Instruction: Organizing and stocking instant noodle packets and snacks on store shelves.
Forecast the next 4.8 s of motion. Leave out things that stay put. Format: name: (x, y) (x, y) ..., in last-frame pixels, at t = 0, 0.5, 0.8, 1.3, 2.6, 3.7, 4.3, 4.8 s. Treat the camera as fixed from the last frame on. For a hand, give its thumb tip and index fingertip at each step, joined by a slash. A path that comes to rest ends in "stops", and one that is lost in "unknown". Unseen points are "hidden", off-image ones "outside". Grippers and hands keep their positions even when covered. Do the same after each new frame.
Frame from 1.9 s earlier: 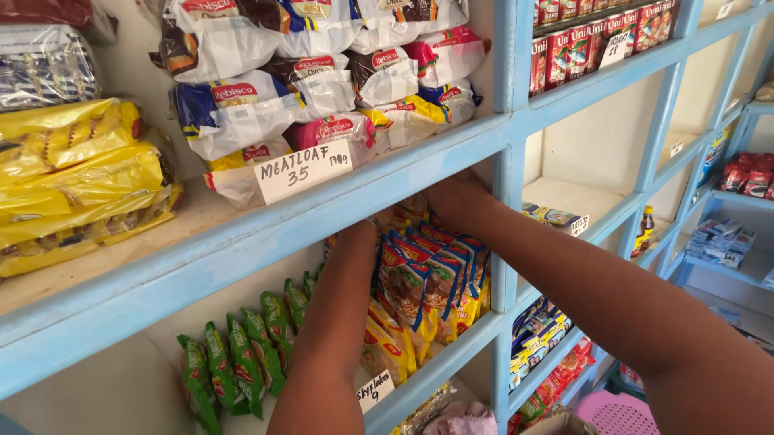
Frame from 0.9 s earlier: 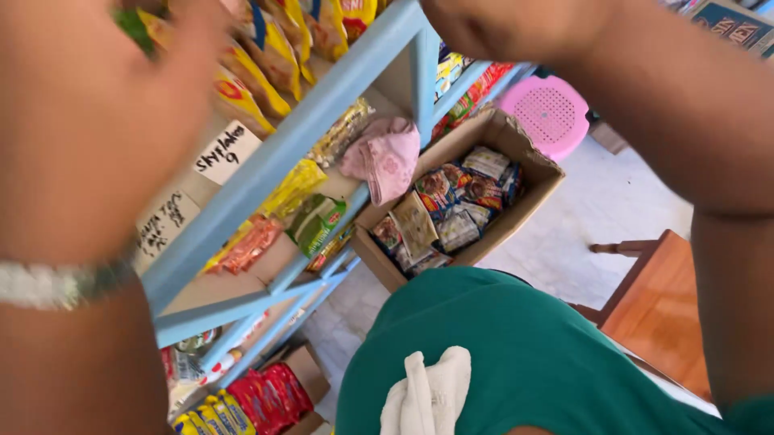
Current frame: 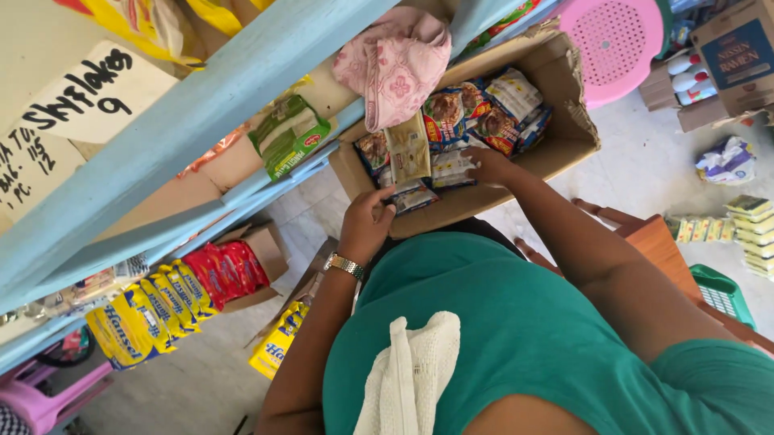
green Pancit Canton noodle packet: hidden hidden hidden hidden hidden (406, 185) (410, 194) (387, 213)
blue Payless instant mami packet: (450, 168) (450, 168) (450, 168) (429, 163) (382, 197) stops
yellow noodle packet: (408, 147) (408, 147) (408, 147) (392, 146) (372, 154) stops
left hand: (394, 207)/(393, 187) (408, 209)/(407, 192) (402, 208)/(399, 191) (405, 203)/(403, 186) (398, 222)/(390, 197) (391, 229)/(380, 199) (397, 226)/(387, 194) (348, 228)/(346, 194)
right hand: (467, 173)/(463, 151) (440, 105)/(464, 81) (429, 135)/(443, 103) (435, 163)/(447, 146) (425, 149)/(429, 138) (410, 207)/(413, 193) (425, 175)/(418, 166) (409, 197)/(395, 178)

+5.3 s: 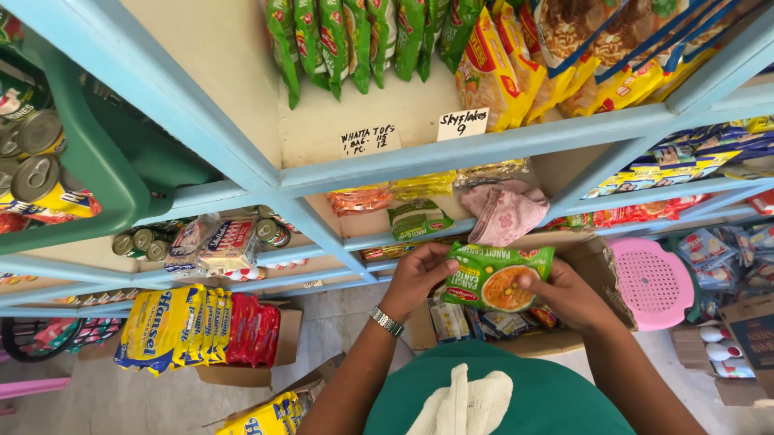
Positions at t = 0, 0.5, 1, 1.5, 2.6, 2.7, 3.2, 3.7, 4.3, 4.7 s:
green Pancit Canton noodle packet: (498, 278) (459, 257) (402, 182) (287, 15) outside outside (230, 24) (259, 81) (270, 90) (273, 87)
left hand: (452, 265)/(453, 254) (409, 233)/(402, 220) (400, 244)/(366, 196) (335, 103)/(252, 30) (295, 55)/(201, 0) (294, 56)/(206, 4) (322, 98)/(219, 58) (341, 157)/(254, 113) (281, 144)/(290, 116) (278, 159)/(285, 124)
right hand: (520, 277)/(506, 264) (477, 266)/(464, 253) (418, 203)/(405, 179) (312, 46)/(299, 30) (202, 0)/outside outside (233, 27)/outside (272, 109)/(241, 68) (283, 93)/(271, 56) (288, 92)/(278, 57)

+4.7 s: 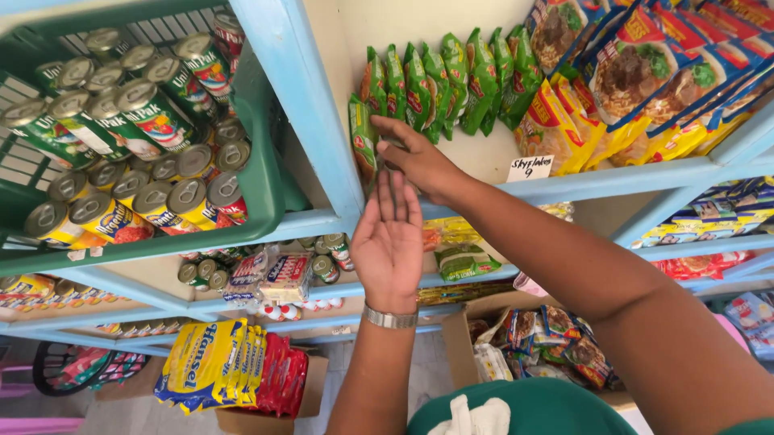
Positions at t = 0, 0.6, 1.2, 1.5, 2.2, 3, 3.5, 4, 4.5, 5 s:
green Pancit Canton noodle packet: (363, 143) (361, 137) (425, 129) stops
blue Payless instant mami packet: (493, 364) (493, 364) (493, 364) (493, 364) (500, 373) (515, 367) (530, 346) (564, 316) (619, 258) (649, 143)
left hand: (370, 204)/(377, 175) (357, 219)/(366, 185) (467, 300)/(479, 287) (522, 366)/(525, 358) (524, 399)/(525, 395) (522, 360)/(529, 362) (529, 325)/(537, 321) (538, 304)/(540, 294) (589, 250)/(588, 242) (605, 127)/(604, 117)
right hand: (379, 149)/(373, 120) (378, 155)/(372, 126) (530, 299)/(513, 287) (611, 334)/(599, 320) (528, 404)/(521, 375) (550, 403)/(543, 392) (580, 370)/(576, 366) (613, 337)/(615, 337) (711, 288)/(722, 250) outside

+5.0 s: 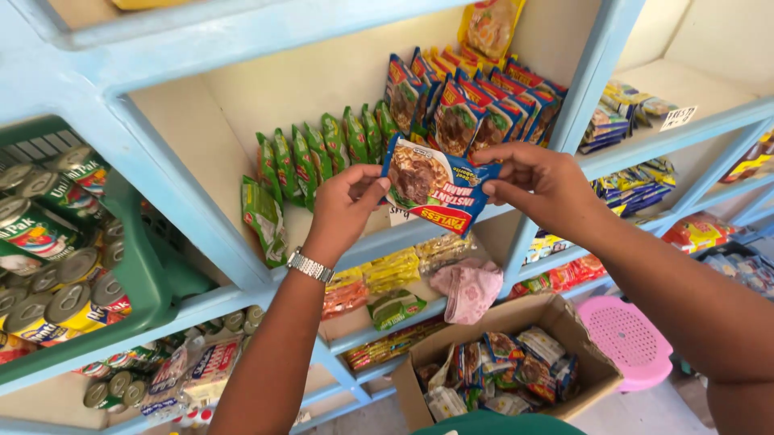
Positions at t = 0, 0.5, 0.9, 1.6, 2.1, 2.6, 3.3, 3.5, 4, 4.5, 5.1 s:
blue Payless instant mami packet: (437, 185) (398, 113) (397, 115) (364, 85) (382, 95) (395, 96) (396, 101) (394, 102) (405, 104) hidden hidden
left hand: (385, 183)/(386, 176) (361, 122)/(359, 112) (387, 117)/(380, 92) (343, 92)/(323, 90) (377, 105)/(377, 97) (394, 97)/(398, 100) (391, 101)/(397, 105) (384, 98)/(385, 89) (413, 160)/(412, 138) (474, 359)/(484, 351) (485, 388)/(488, 374)
right hand: (490, 189)/(478, 159) (442, 103)/(441, 75) (397, 80)/(393, 48) (406, 81)/(402, 68) (406, 104)/(396, 92) (416, 98)/(406, 85) (419, 92)/(412, 75) (433, 88)/(423, 67) (509, 179)/(500, 164) (553, 324)/(546, 315) (547, 389)/(544, 376)

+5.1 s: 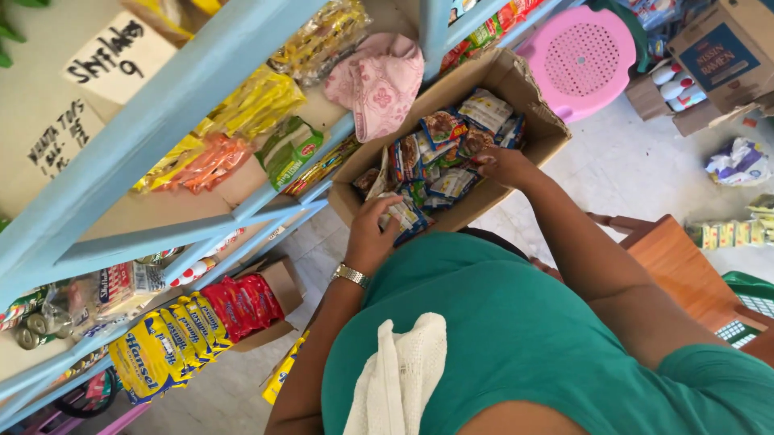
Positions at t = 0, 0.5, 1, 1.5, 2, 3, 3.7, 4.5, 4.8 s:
blue Payless instant mami packet: (451, 185) (451, 185) (448, 179) (427, 201) (422, 213) (394, 176) (413, 176) (391, 167) (379, 152)
left hand: (397, 216)/(398, 199) (424, 218)/(427, 203) (421, 223)/(424, 206) (419, 223)/(412, 190) (421, 221)/(416, 204) (392, 213)/(398, 198) (373, 212)/(366, 185) (328, 200)/(327, 185) (291, 193)/(284, 179)
right hand: (479, 173)/(477, 158) (476, 182)/(469, 174) (454, 206)/(453, 195) (440, 212)/(434, 215) (443, 201)/(419, 177) (423, 190)/(420, 181) (428, 184)/(418, 170) (431, 177)/(429, 170) (429, 172)/(435, 164)

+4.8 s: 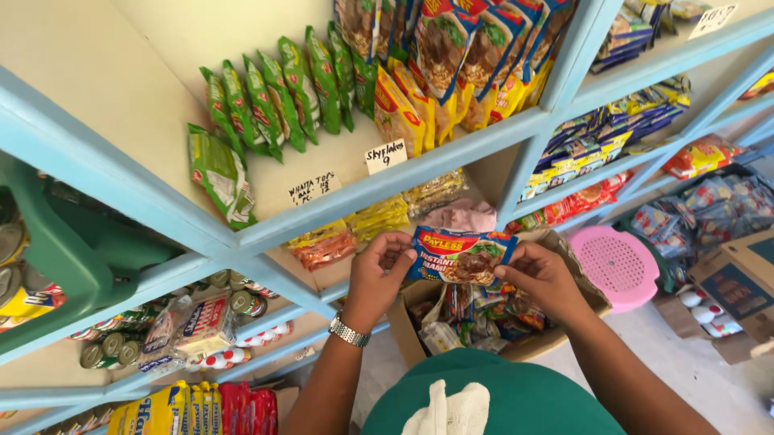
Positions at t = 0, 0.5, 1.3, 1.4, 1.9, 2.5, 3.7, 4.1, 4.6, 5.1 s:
blue Payless instant mami packet: (461, 256) (454, 183) (363, 10) outside (351, 2) outside outside hidden hidden hidden
left hand: (414, 252)/(411, 244) (386, 174)/(392, 169) outside outside outside (342, 8)/outside outside (514, 162)/(533, 132) (482, 314)/(488, 305) (487, 332)/(491, 321)
right hand: (500, 271)/(506, 266) (506, 211)/(510, 201) (398, 91)/(381, 42) (389, 87)/(372, 34) (363, 80)/(357, 26) (353, 76)/(350, 17) (420, 125)/(405, 54) (547, 207)/(541, 172) (569, 290)/(568, 278) (558, 312)/(556, 303)

